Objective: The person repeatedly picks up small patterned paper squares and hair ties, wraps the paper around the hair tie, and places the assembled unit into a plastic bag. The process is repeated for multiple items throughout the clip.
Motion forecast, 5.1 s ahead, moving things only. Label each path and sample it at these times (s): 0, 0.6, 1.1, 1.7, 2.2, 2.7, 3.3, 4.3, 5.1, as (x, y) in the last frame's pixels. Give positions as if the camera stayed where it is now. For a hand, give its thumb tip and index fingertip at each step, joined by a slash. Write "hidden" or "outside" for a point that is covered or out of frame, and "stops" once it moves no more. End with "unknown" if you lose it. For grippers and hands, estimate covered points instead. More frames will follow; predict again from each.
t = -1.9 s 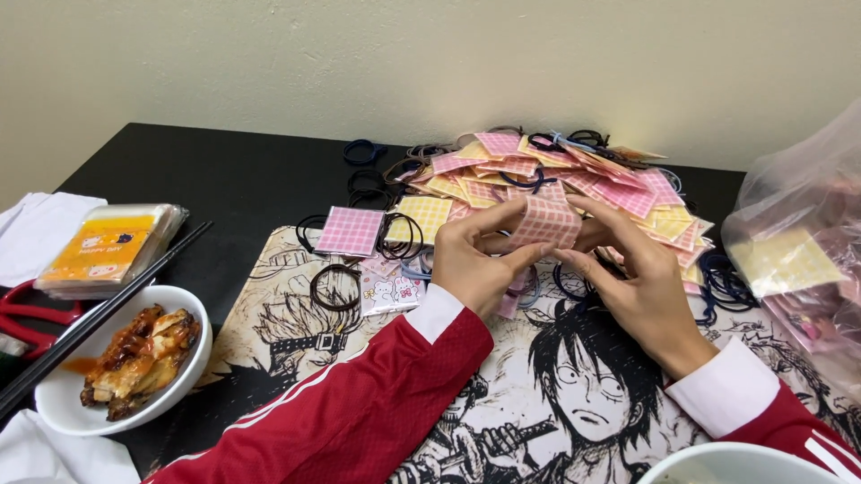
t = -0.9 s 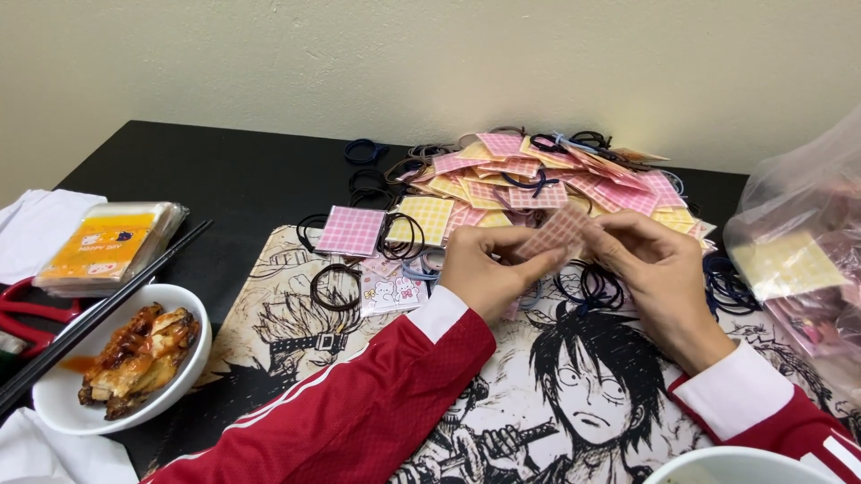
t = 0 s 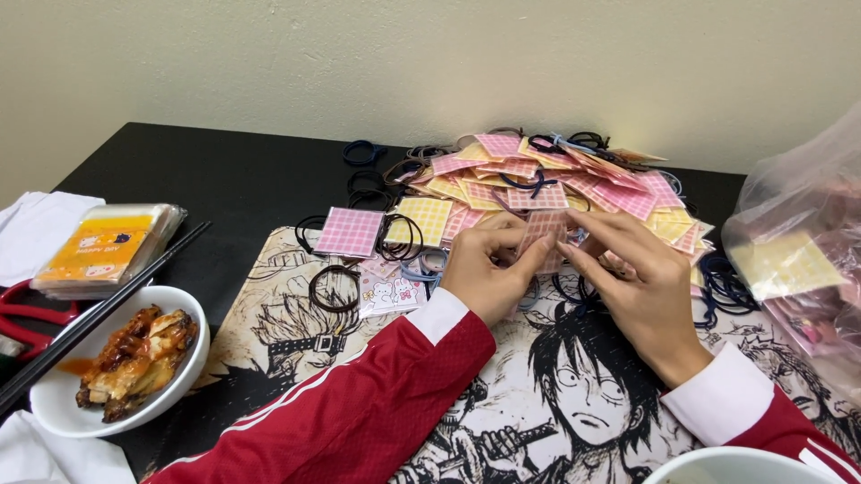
pink checkered packet: (543, 239) (545, 240) (556, 248) (556, 243) (548, 248) (552, 250) (565, 256) (528, 249) (517, 242)
left hand: (551, 238)/(556, 246) (558, 240)/(561, 232) (563, 254)/(573, 228) (560, 257)/(572, 223) (555, 247)/(566, 218) (561, 250)/(569, 225) (557, 256)/(569, 230) (536, 238)/(553, 215) (555, 246)/(545, 219)
right hand: (567, 256)/(573, 211) (566, 254)/(563, 233) (570, 243)/(565, 233) (569, 247)/(569, 227) (566, 251)/(567, 225) (562, 254)/(564, 244) (588, 243)/(597, 223) (585, 240)/(582, 219) (583, 246)/(593, 216)

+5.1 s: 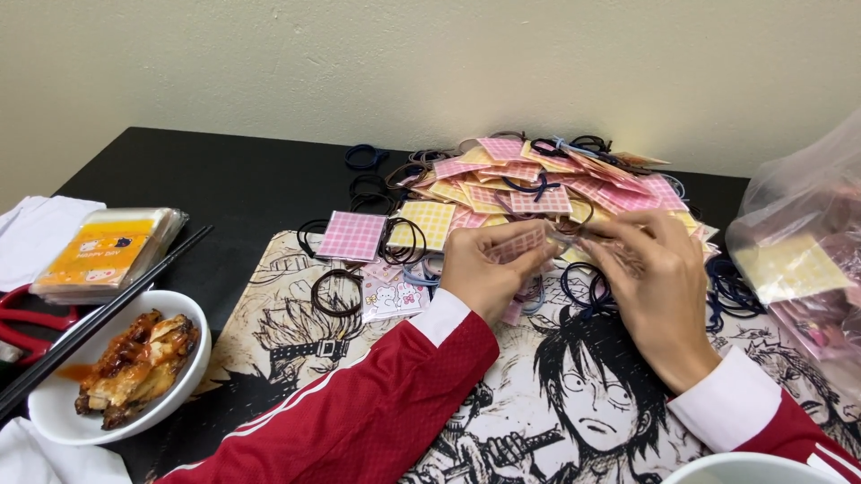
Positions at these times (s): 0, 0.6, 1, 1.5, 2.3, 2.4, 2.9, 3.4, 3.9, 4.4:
pink checkered packet: (519, 246) (516, 244) (516, 242) (519, 244) (516, 245) (517, 245) (523, 247) (530, 255) stops
cream hair tie: hidden hidden (631, 308) (649, 303) (547, 284) (546, 283) (541, 286) (567, 262) (581, 264) (576, 263)
left hand: (558, 250)/(548, 223) (552, 245)/(544, 224) (552, 246)/(545, 224) (556, 249)/(548, 226) (545, 253)/(542, 225) (548, 250)/(542, 225) (554, 261)/(552, 232) (563, 267)/(560, 237) (567, 274)/(562, 240) (571, 270)/(562, 235)
right hand: (586, 250)/(596, 220) (579, 256)/(600, 227) (601, 299)/(641, 296) (645, 327)/(648, 300) (546, 283)/(543, 250) (549, 282)/(550, 255) (560, 276)/(551, 255) (573, 255)/(578, 229) (574, 259)/(577, 236) (568, 258)/(564, 247)

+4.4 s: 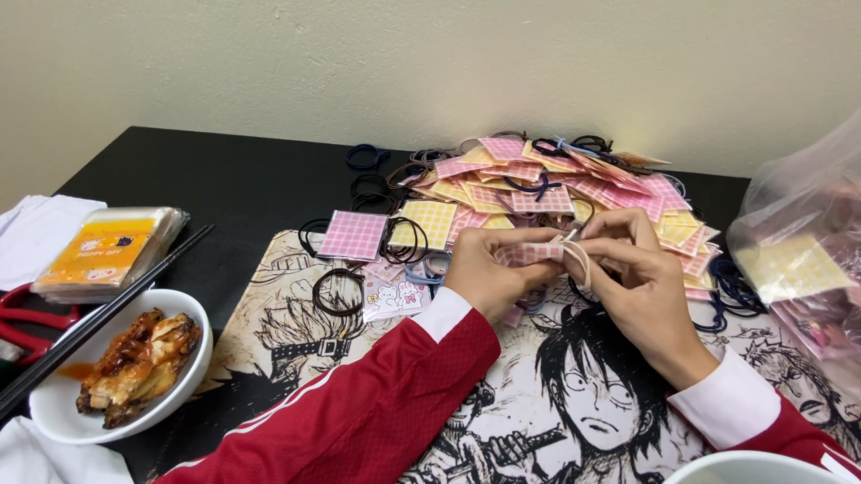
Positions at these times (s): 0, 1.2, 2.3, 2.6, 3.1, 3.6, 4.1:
pink checkered packet: (537, 253) (544, 239) (568, 250) (567, 252) (548, 240) (557, 271) (551, 270)
cream hair tie: (577, 262) (587, 234) hidden hidden hidden hidden hidden
left hand: (572, 270)/(563, 235) (562, 246)/(559, 229) (561, 256)/(559, 235) (559, 257)/(559, 237) (548, 233)/(543, 204) (566, 248)/(564, 230) (558, 243)/(558, 234)
right hand: (569, 257)/(565, 246) (578, 250)/(565, 244) (569, 260)/(552, 248) (563, 266)/(543, 249) (578, 254)/(577, 232) (581, 257)/(592, 197) (583, 251)/(580, 228)

